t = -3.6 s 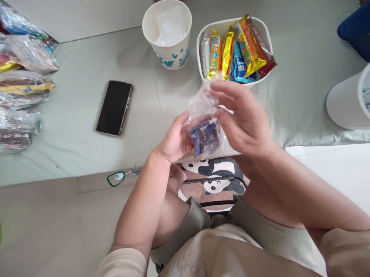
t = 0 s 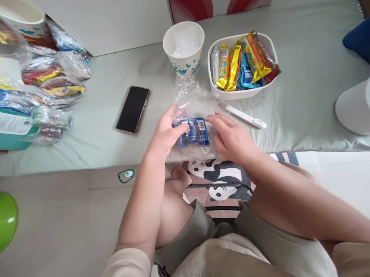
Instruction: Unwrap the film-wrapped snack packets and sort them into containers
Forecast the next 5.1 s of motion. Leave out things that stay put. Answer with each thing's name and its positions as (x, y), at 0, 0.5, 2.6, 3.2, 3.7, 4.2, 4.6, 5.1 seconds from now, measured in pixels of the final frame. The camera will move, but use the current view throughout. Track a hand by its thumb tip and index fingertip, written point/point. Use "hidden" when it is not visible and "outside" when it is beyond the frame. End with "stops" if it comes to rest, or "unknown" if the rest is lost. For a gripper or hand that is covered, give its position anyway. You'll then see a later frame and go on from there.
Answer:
clear plastic film: (192, 115) (190, 111) (169, 140) (185, 143) (185, 143) (185, 143) (185, 143) (179, 139)
blue cookie packet: (185, 132) (185, 128) (182, 131) (186, 129) (182, 117) (183, 117) (193, 122) (254, 101)
blue cookie packet: (200, 131) (199, 128) (195, 133) (203, 131) (204, 129) (212, 134) (212, 140) (288, 118)
left hand: (187, 124)/(178, 102) (193, 141)/(187, 149) (137, 118)/(139, 122) (180, 141)/(185, 120) (175, 119)/(180, 123) (171, 115)/(177, 116) (181, 120)/(191, 120) (198, 130)/(204, 122)
right hand: (215, 133)/(202, 122) (203, 144)/(203, 121) (192, 146)/(200, 121) (197, 137)/(201, 122) (201, 135)/(201, 123) (207, 131)/(207, 139) (202, 137)/(197, 136) (294, 99)/(274, 107)

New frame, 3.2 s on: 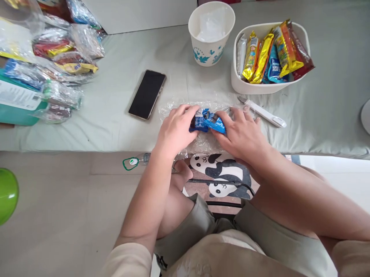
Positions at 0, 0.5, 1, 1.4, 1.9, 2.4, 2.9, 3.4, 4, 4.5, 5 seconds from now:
clear plastic film: (199, 135) (199, 135) (199, 135) (199, 135) (194, 129) (193, 129) (191, 128) (196, 126) (207, 145) (238, 148) (222, 125)
blue cookie packet: (200, 120) (199, 106) (199, 107) (213, 111) (287, 92) (285, 64) stops
blue cookie packet: (217, 123) (219, 121) (229, 126) (233, 131) (323, 113) outside (265, 19) (269, 22) stops
left hand: (193, 131)/(200, 110) (193, 107)/(196, 112) (188, 103)/(193, 105) (202, 107)/(210, 109) (217, 120)/(221, 114) (227, 135)/(228, 120) (232, 127)/(234, 107) (229, 121)/(230, 101) (193, 112)/(185, 90) (202, 119)/(202, 106) (185, 88)/(178, 91)
right hand: (212, 128)/(216, 114) (218, 126)/(217, 115) (228, 122)/(223, 131) (228, 125)/(218, 125) (339, 91)/(308, 101) outside/(323, 8) (257, 20)/(263, 17) (245, 133)/(257, 122) (275, 143)/(268, 121) (302, 125)/(292, 101) (250, 135)/(285, 89)

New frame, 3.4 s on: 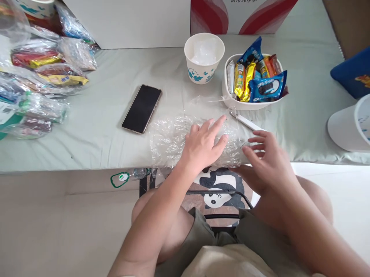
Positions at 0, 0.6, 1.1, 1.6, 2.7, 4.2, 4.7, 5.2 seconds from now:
clear plastic film: (194, 140) (207, 159) (238, 161) (221, 140) (210, 146) (206, 150) (204, 153) (207, 160)
left hand: (226, 135)/(224, 116) (191, 127)/(183, 106) (200, 133)/(199, 120) (184, 106)/(177, 107) (172, 123)/(165, 125) (177, 127)/(169, 129) (173, 138)/(170, 146) (168, 152)/(164, 153)
right hand: (241, 145)/(249, 135) (269, 156)/(261, 136) (293, 143)/(285, 124) (247, 149)/(274, 111) (245, 136)/(248, 127) (245, 147)/(238, 154) (243, 146)/(236, 153) (246, 142)/(243, 147)

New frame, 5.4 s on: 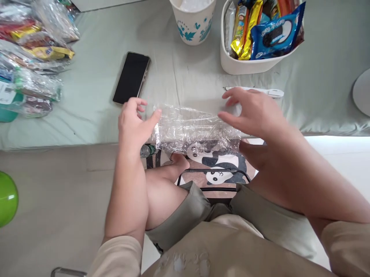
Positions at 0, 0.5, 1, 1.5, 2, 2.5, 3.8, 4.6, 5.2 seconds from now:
clear plastic film: (197, 132) (201, 116) (196, 118) (214, 110) (227, 138) (209, 90) (185, 101) (204, 110) (192, 93)
left hand: (160, 114)/(152, 107) (169, 94)/(164, 100) (156, 83)/(151, 94) (175, 95)/(164, 97) (216, 129)/(214, 123) (200, 93)/(207, 102) (159, 81)/(170, 80) (192, 97)/(191, 113) (166, 90)/(178, 92)
right hand: (224, 113)/(223, 105) (237, 111)/(241, 94) (223, 112)/(224, 93) (251, 83)/(261, 81) (242, 99)/(242, 86) (229, 102)/(225, 91) (239, 96)/(241, 69) (220, 106)/(226, 87) (209, 125)/(214, 92)

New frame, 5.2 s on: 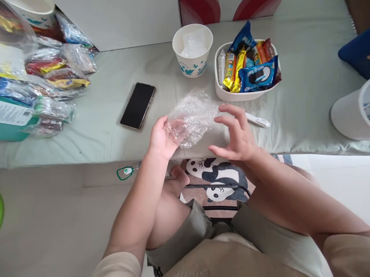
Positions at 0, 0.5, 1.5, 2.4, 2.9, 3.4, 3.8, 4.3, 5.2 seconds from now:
clear plastic film: (192, 118) (196, 122) (213, 158) (210, 134) (204, 137) (215, 129) (216, 130) (211, 135) (212, 141)
left hand: (169, 115)/(180, 118) (178, 111)/(189, 121) (203, 146)/(207, 146) (205, 130)/(198, 128) (189, 120)/(190, 120) (193, 125)/(188, 120) (194, 131)/(187, 121) (201, 133)/(199, 136) (202, 133)/(196, 131)
right hand: (208, 148)/(211, 121) (194, 144)/(189, 134) (208, 147)/(205, 131) (219, 128)/(216, 128) (219, 133)/(223, 134) (224, 131)/(227, 117) (227, 126)/(234, 117) (223, 127)/(232, 118) (223, 128)/(230, 123)

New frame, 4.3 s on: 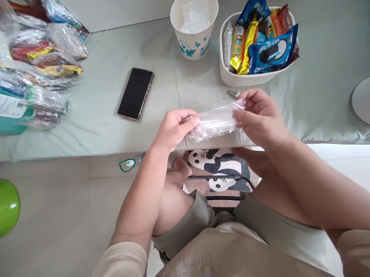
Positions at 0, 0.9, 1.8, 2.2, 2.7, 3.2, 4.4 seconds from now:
clear plastic film: (215, 122) (215, 130) (221, 123) (219, 131) (221, 121) (218, 125) (190, 26)
left hand: (204, 121)/(201, 124) (205, 121)/(199, 119) (220, 125)/(217, 127) (214, 127)/(218, 106) (214, 118)/(207, 130) (216, 127)/(216, 115) (191, 101)/(191, 111)
right hand: (228, 113)/(239, 103) (228, 114)/(236, 108) (223, 121)/(219, 113) (215, 132)/(218, 134) (215, 124)/(218, 127) (226, 118)/(224, 122) (186, 30)/(190, 25)

